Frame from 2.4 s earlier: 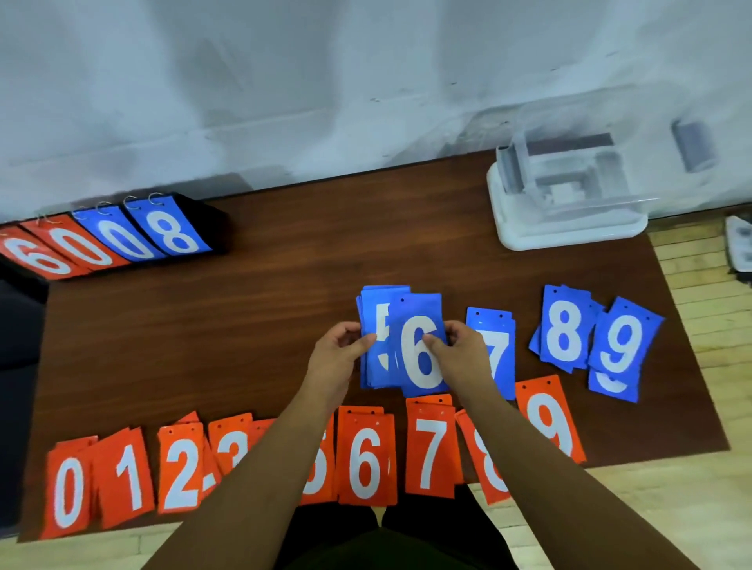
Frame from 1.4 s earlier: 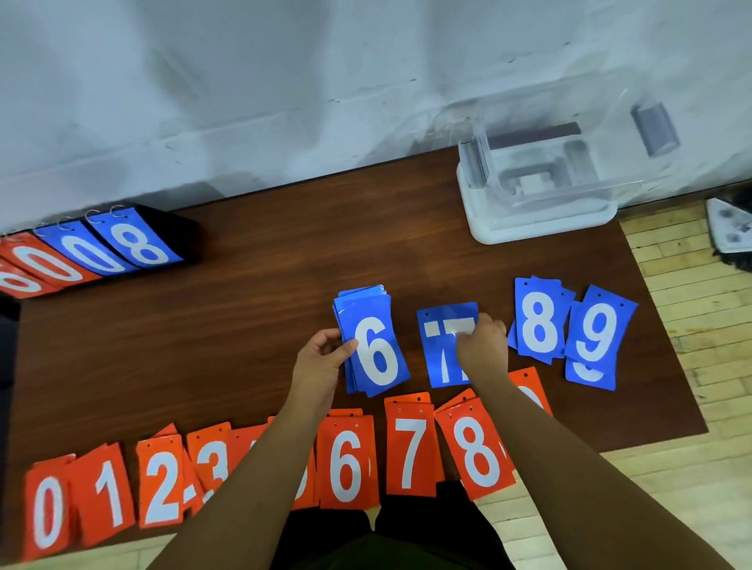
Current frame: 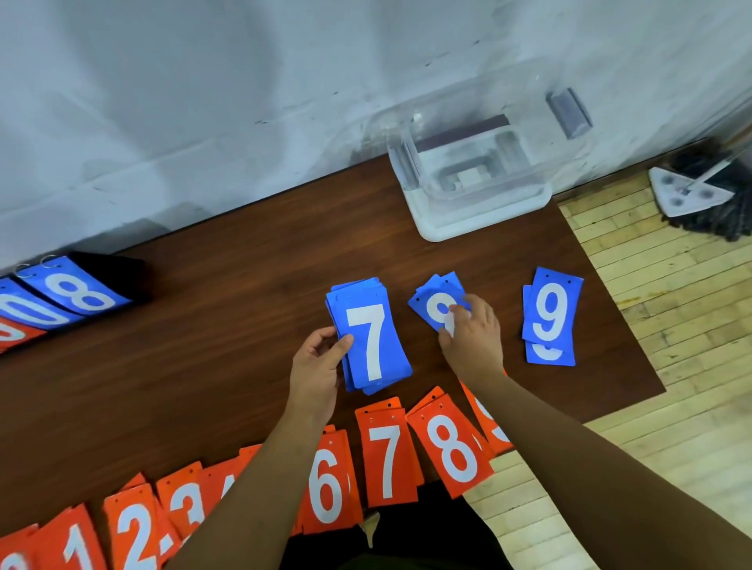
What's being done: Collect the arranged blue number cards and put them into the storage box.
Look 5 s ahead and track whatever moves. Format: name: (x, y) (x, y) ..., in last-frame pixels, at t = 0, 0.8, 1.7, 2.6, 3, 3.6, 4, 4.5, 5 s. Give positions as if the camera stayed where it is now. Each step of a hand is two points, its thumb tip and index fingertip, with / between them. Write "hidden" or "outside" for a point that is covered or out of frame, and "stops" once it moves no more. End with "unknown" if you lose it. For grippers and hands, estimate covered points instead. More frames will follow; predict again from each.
stack of blue number cards: (368, 336) (380, 327) (419, 326) (386, 330) (333, 350) (281, 335) (287, 352) (293, 354) (267, 339)
blue number 8 cards: (442, 307) (391, 332) (421, 329) hidden hidden hidden hidden hidden hidden
blue number 9 cards: (551, 316) (551, 316) (538, 311) (395, 319) hidden hidden hidden hidden hidden
left hand: (350, 338)/(344, 328) (369, 326)/(366, 317) (405, 321)/(396, 312) (366, 323)/(365, 310) (310, 339)/(283, 294) (262, 338)/(255, 326) (267, 349)/(268, 343) (280, 365)/(283, 355) (245, 340)/(244, 331)
right hand: (443, 326)/(455, 305) (405, 325)/(414, 316) (515, 319)/(568, 307) (399, 316)/(406, 307) (344, 345)/(340, 312) (317, 333)/(313, 320) (322, 357)/(314, 328) (318, 360)/(315, 345) (270, 353)/(292, 334)

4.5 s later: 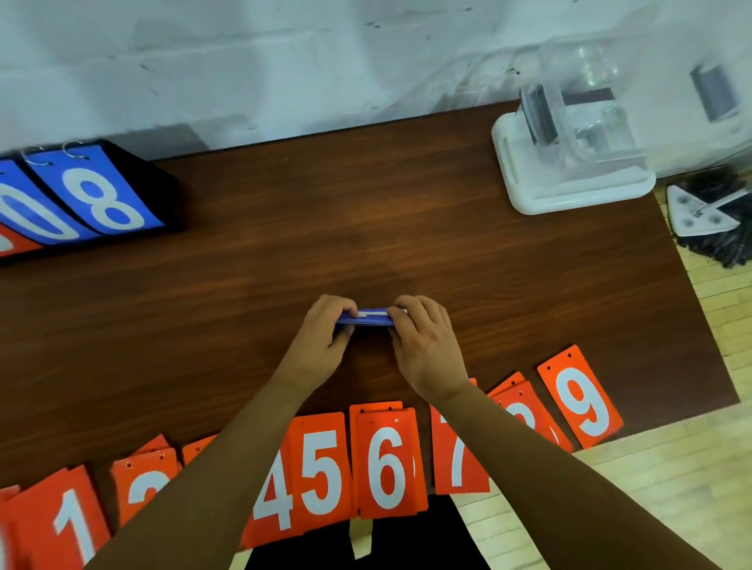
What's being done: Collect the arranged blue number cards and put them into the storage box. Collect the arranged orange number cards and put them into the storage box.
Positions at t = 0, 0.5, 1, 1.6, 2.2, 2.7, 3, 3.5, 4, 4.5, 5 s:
stack of blue number cards: (369, 317) (391, 287) (451, 231) (610, 81) (540, 148) (546, 144) stops
orange number 1 cards: (56, 523) (56, 523) (56, 523) (56, 523) (56, 523) (56, 523) (56, 523) (56, 523) (56, 523) (56, 523) (35, 554)
left hand: (349, 329)/(360, 317) (346, 292)/(351, 280) (415, 223)/(415, 214) (603, 75)/(605, 70) (583, 103)/(564, 64) (549, 82)/(528, 63) (435, 121)/(414, 114) (115, 310)/(106, 300) outside outside outside
right hand: (396, 328)/(393, 311) (391, 311)/(414, 292) (477, 250)/(499, 232) (688, 67)/(680, 67) (581, 141)/(585, 133) (604, 81)/(601, 75) (579, 75)/(577, 60) (247, 247)/(263, 208) outside/(8, 452) (45, 529)/(54, 462) (46, 511)/(43, 488)

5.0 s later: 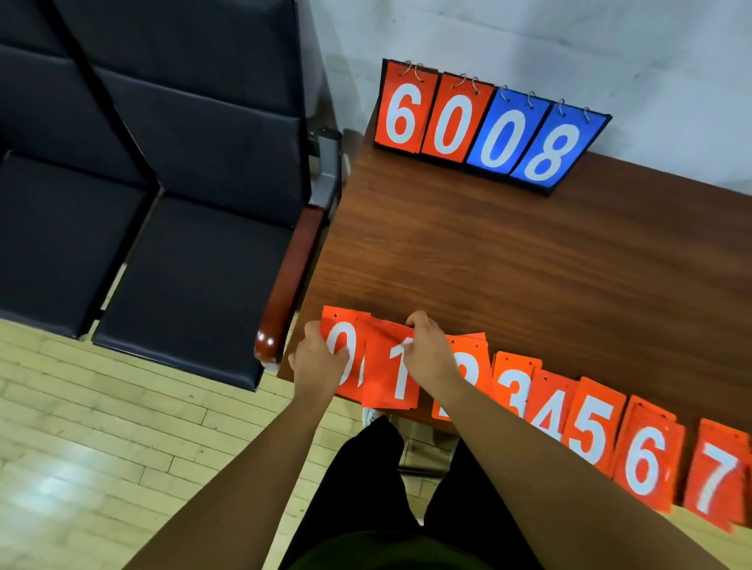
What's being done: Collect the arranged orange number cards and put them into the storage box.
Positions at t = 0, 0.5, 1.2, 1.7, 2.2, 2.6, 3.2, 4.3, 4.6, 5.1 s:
stack of orange number cards: (343, 350) (357, 360) (378, 359) (373, 346) (436, 329) (410, 329) (382, 337) (430, 351) (413, 348) (412, 344)
orange number 1 cards: (390, 364) (398, 362) (454, 326) (460, 333) (434, 328) (401, 329) (373, 339) hidden hidden hidden
orange number 2 cards: (465, 368) (465, 368) (465, 368) (465, 368) (465, 368) (465, 368) (438, 367) (434, 358) (416, 355) (414, 351)
orange number 3 cards: (513, 385) (513, 385) (513, 385) (513, 385) (513, 385) (513, 385) (513, 385) (506, 380) (482, 365) (460, 374)
left hand: (345, 346)/(321, 327) (358, 344)/(344, 338) (400, 369)/(347, 332) (365, 339)/(356, 325) (435, 314)/(442, 302) (405, 315)/(404, 304) (376, 323)/(373, 314) (422, 334)/(415, 324) (403, 329)/(394, 321) (407, 328)/(396, 317)
right hand: (407, 340)/(407, 324) (415, 331)/(412, 324) (476, 309)/(492, 290) (485, 309)/(484, 303) (461, 302)/(464, 292) (461, 404)/(462, 382) (441, 366)/(472, 348) (480, 396)/(493, 387) (461, 382)/(475, 365) (470, 372)/(498, 368)

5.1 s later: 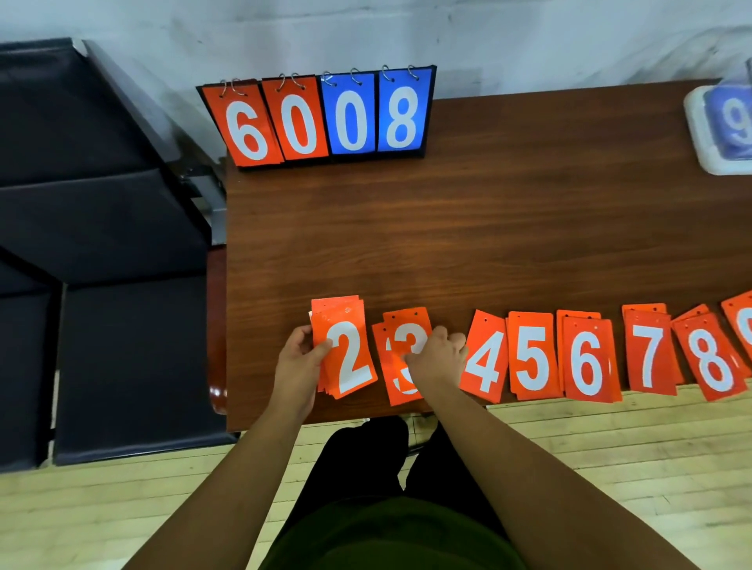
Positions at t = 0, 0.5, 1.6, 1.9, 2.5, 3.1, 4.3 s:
stack of orange number cards: (342, 348) (377, 331) (391, 342) (386, 345) (457, 340) (451, 333) (511, 327)
orange number 3 cards: (405, 353) (422, 323) (412, 344) (406, 350) hidden hidden hidden
orange number 4 cards: (484, 356) (484, 356) (451, 349) (455, 348) (475, 345) (474, 334) hidden
orange number 5 cards: (532, 355) (532, 355) (532, 355) (532, 355) (531, 343) (494, 339) (507, 331)
left hand: (329, 335)/(320, 328) (368, 328)/(363, 314) (384, 330)/(376, 322) (380, 333)/(370, 326) (450, 331)/(439, 319) (442, 321)/(433, 311) (509, 313)/(497, 311)
right hand: (407, 350)/(432, 336) (415, 324)/(428, 315) (442, 361)/(481, 342) (465, 341)/(469, 339) (505, 351)/(519, 344) (486, 360)/(529, 336) (528, 325)/(535, 320)

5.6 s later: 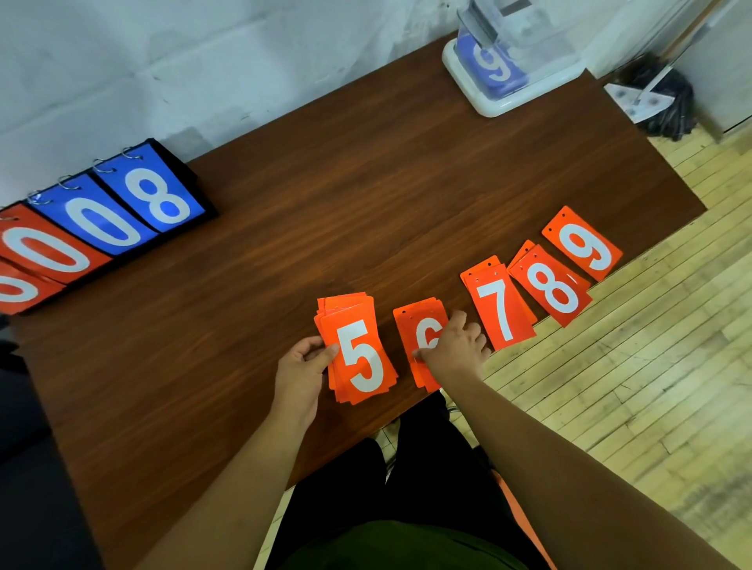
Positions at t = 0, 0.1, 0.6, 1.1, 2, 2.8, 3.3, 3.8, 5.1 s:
stack of orange number cards: (355, 348) (354, 348) (367, 329) (434, 314) (419, 315) (467, 290) (465, 277) (478, 259) (454, 255)
orange number 5 cards: (358, 351) (358, 351) (367, 329) hidden hidden hidden hidden hidden hidden
orange number 6 cards: (424, 341) (418, 343) (411, 324) (436, 315) (421, 317) hidden hidden hidden hidden
orange number 7 cards: (497, 303) (497, 303) (497, 303) (492, 290) (471, 301) (459, 296) (458, 282) hidden hidden
orange number 8 cards: (550, 283) (550, 283) (550, 283) (550, 283) (550, 283) (550, 283) (519, 277) (499, 253) hidden
orange number 9 cards: (582, 243) (582, 243) (582, 243) (582, 243) (582, 243) (582, 243) (582, 243) (582, 243) (461, 259)
left hand: (334, 343)/(329, 337) (333, 343)/(328, 336) (355, 325)/(351, 317) (418, 310)/(413, 302) (401, 311)/(395, 306) (457, 284)/(447, 273) (449, 270)/(439, 263) (469, 252)/(456, 248) (442, 250)/(428, 244)
right hand: (413, 348)/(455, 316) (412, 347)/(448, 317) (413, 312)/(426, 297) (476, 300)/(490, 290) (492, 306)/(500, 298) (481, 280)/(490, 273) (522, 288)/(546, 262) (507, 240)/(513, 239) (465, 241)/(467, 240)

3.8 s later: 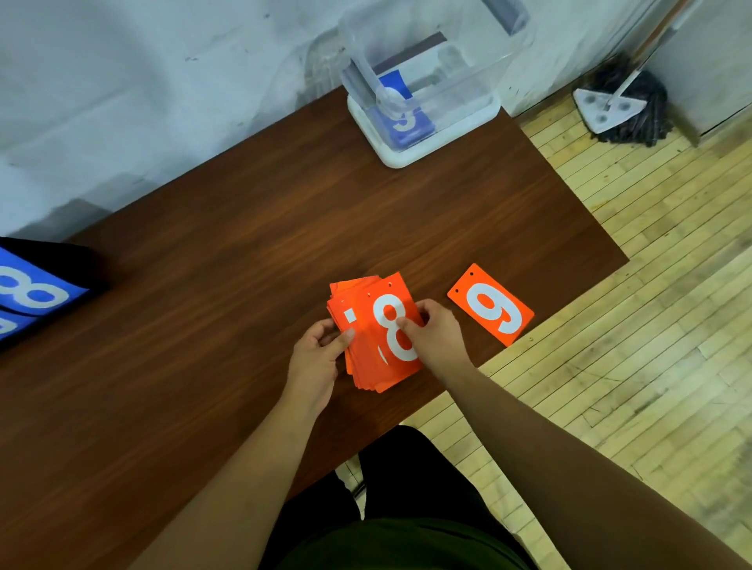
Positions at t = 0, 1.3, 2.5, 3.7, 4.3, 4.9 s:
stack of orange number cards: (367, 334) (336, 334) (276, 345) (307, 195) outside (449, 63)
orange number 9 cards: (491, 304) (348, 336) hidden hidden hidden hidden
left hand: (353, 330)/(347, 320) (317, 334)/(312, 322) (252, 342)/(260, 339) (278, 199)/(271, 187) (381, 61)/(359, 53) (374, 83)/(356, 75)
right hand: (397, 313)/(410, 307) (345, 321)/(359, 311) (308, 348)/(299, 328) (332, 186)/(338, 184) outside (457, 44)/(459, 41)

